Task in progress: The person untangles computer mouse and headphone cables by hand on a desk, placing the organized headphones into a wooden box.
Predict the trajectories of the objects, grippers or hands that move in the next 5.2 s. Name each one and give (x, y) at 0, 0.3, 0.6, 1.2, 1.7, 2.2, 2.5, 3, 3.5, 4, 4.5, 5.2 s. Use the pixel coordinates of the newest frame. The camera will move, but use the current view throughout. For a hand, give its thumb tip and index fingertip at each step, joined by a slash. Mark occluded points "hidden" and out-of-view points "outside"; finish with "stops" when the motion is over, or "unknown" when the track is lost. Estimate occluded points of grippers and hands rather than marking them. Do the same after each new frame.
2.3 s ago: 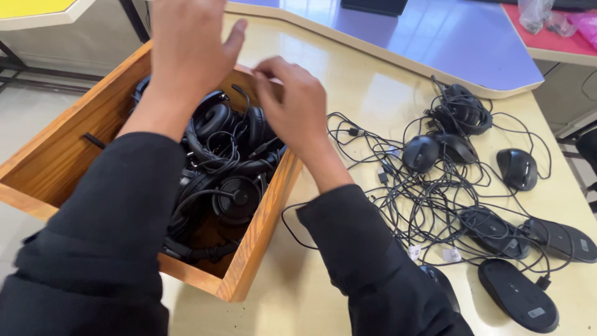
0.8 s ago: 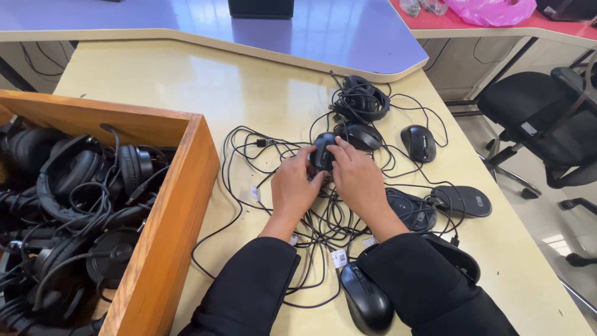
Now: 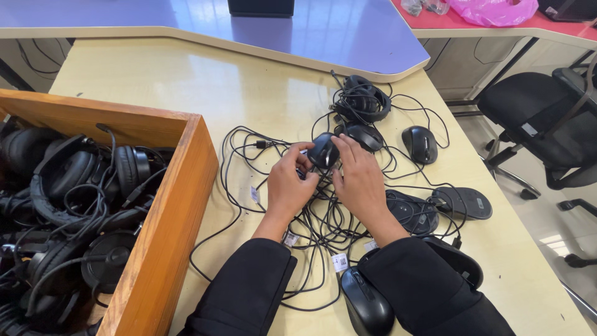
black wired mouse with blue-grey sheen: (324, 151) (323, 151) (323, 151) (324, 152) (324, 154) (339, 163) (404, 139) (362, 166) (386, 157) (370, 156) (390, 153) (389, 157)
tangle of black cables: (322, 219) (323, 219) (322, 219) (323, 221) (323, 219) (325, 217) (331, 203) (325, 198) (326, 196) (319, 199) (330, 199) (341, 202)
left hand: (312, 172)/(311, 147) (311, 172)/(312, 151) (313, 173)/(313, 155) (313, 174)/(313, 155) (319, 173)/(310, 147) (327, 189)/(330, 152) (296, 195)/(311, 178) (261, 145)/(266, 142) (265, 142)/(271, 137) (238, 139)/(204, 83) (212, 112)/(238, 107) (331, 201)/(307, 175)
right hand: (335, 170)/(336, 138) (336, 170)/(337, 141) (336, 171)/(333, 146) (336, 171)/(334, 147) (337, 170)/(334, 147) (339, 170)/(336, 142) (394, 132)/(407, 117) (354, 170)/(354, 144) (367, 148)/(379, 136) (358, 156)/(376, 126) (374, 146)/(387, 133) (370, 150)/(379, 140)

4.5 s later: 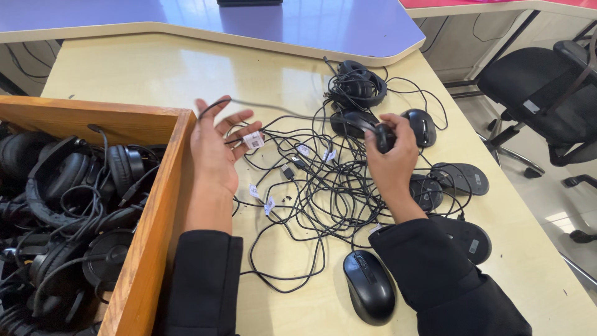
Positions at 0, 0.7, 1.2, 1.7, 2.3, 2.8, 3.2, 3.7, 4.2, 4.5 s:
black wired mouse with blue-grey sheen: (384, 137) (384, 141) (389, 138) (383, 141) (360, 150) (385, 143) (387, 138) stops
tangle of black cables: (325, 187) (334, 190) (332, 189) (327, 192) (325, 195) (329, 198) (327, 200) (320, 200) stops
left hand: (202, 105)/(230, 99) (328, 190)/(304, 165) (313, 136)/(310, 136) (300, 129)/(301, 141) (300, 158)/(313, 125) (317, 167)/(326, 147) (314, 160)/(317, 128) (315, 164)/(327, 127) (302, 154)/(296, 123) (289, 163)/(275, 135)
right hand: (370, 133)/(383, 118) (366, 137)/(375, 126) (365, 137)/(374, 125) (361, 140)/(366, 124) (340, 154)/(352, 136) (350, 142)/(358, 141) (334, 149)/(343, 141) (330, 145)/(335, 125) (339, 182)/(332, 174) (352, 202)/(343, 193)

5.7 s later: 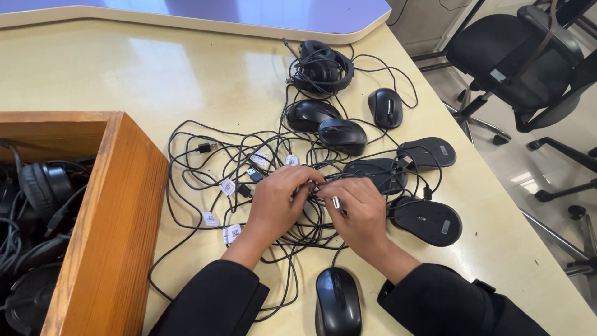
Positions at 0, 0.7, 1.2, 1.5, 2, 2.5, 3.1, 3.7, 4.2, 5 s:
black wired mouse with blue-grey sheen: (342, 136) (342, 136) (342, 136) (342, 136) (342, 136) (368, 129) (373, 124) (371, 137) stops
black wired mouse with grey underside: (311, 115) (311, 115) (311, 115) (311, 115) (311, 115) (311, 115) (311, 115) (311, 115) (336, 108) (307, 108)
left hand: (309, 183)/(317, 177) (303, 181)/(310, 171) (318, 199)/(316, 190) (327, 199)/(317, 193) (275, 155)/(285, 147) (276, 159)/(289, 154) (282, 165)/(295, 157) (285, 167)/(298, 161) (287, 179)/(301, 162) (321, 143)/(316, 135)
right hand: (326, 196)/(324, 193) (355, 192)/(361, 183) (358, 182)/(361, 179) (417, 148)/(406, 159) (353, 152)/(351, 141) (365, 141)/(373, 110) (361, 135)/(367, 123) (353, 110)/(359, 109) (399, 52)/(393, 55) (361, 129)/(319, 124)

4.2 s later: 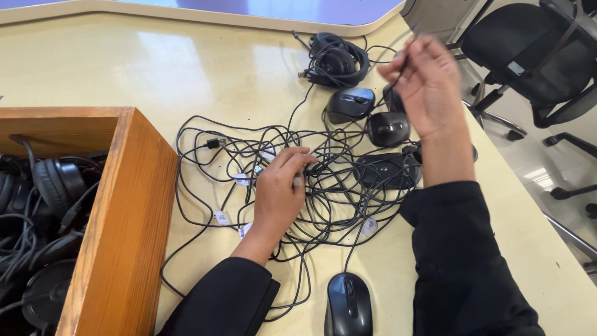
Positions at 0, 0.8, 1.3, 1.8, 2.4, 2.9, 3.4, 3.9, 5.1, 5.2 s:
black wired mouse with grey underside: (351, 105) (324, 107) (324, 117) stops
tangle of black cables: (315, 189) (323, 192) (310, 191) (308, 193) (311, 201) (321, 187) (320, 194) (316, 191) (313, 197) (310, 197)
left hand: (297, 177)/(312, 160) (334, 141)/(329, 133) (172, 80)/(184, 84) (30, 105)/(38, 169) (310, 185)/(308, 188) (309, 256)/(324, 224) (271, 166)/(295, 126) (285, 102)/(297, 77) (287, 115)/(280, 85) (296, 122)/(291, 108)
right hand: (416, 44)/(410, 48) (390, 131)/(340, 124) (325, 131)/(308, 120) (330, 126)/(326, 115) (299, 130)/(296, 123) (285, 131)/(274, 128) (362, 106)/(342, 58) (352, 101)/(332, 99) (294, 117)/(285, 119) (300, 111)/(288, 109)

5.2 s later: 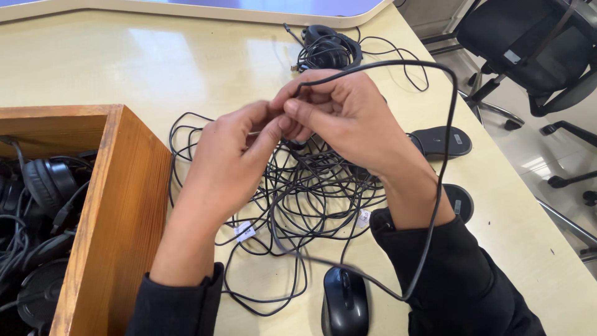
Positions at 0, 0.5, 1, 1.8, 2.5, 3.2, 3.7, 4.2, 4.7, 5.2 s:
black wired mouse with grey underside: (312, 110) (312, 110) (312, 110) (312, 110) (212, 40) (165, 125) (146, 124) (175, 129) (149, 106) (150, 137)
tangle of black cables: (303, 191) (302, 192) (300, 191) (300, 192) (293, 193) (300, 165) (290, 171) (292, 172) (290, 169) (285, 171)
left hand: (287, 116)/(283, 103) (274, 108)/(275, 105) (288, 116)/(285, 94) (238, 168)/(240, 169) (240, 103)/(192, 33) (184, 91)/(127, 33) (154, 96)/(128, 40) (191, 98)/(180, 30) (170, 96)/(167, 37) (149, 113)/(115, 40)
right hand: (291, 106)/(279, 104) (365, 90)/(346, 81) (314, 86)/(307, 90) (316, 104)/(317, 92) (294, 170)/(300, 152) (331, 96)/(324, 100) (453, 17)/(403, 36) (374, 54)/(349, 76) (439, 29)/(407, 45) (386, 191)/(342, 169)

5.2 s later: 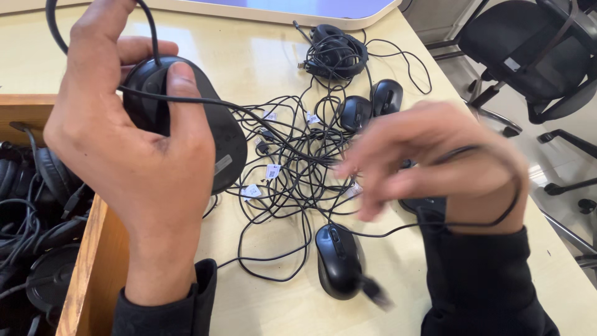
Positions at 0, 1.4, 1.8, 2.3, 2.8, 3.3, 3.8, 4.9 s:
black wired mouse with grey underside: (191, 123) (339, 106) (362, 117) (358, 120) (358, 120) (358, 120) (358, 120) hidden
tangle of black cables: (298, 166) (316, 176) (304, 166) (303, 178) (300, 173) (302, 170) (303, 185) (309, 168)
left hand: (167, 107)/(144, 34) (285, 144)/(344, 85) (270, 197)/(267, 179) (167, 129)/(178, 105) (105, 168)/(119, 148) (239, 106)/(253, 90) (289, 101)/(310, 134) (218, 73)/(249, 93)
right hand: (395, 187)/(352, 166) (339, 123)/(339, 81) (365, 122)/(373, 92) (366, 106)/(389, 59) (338, 141)/(335, 141) (375, 74)/(364, 67) (333, 164)/(305, 161) (323, 109)/(316, 108)

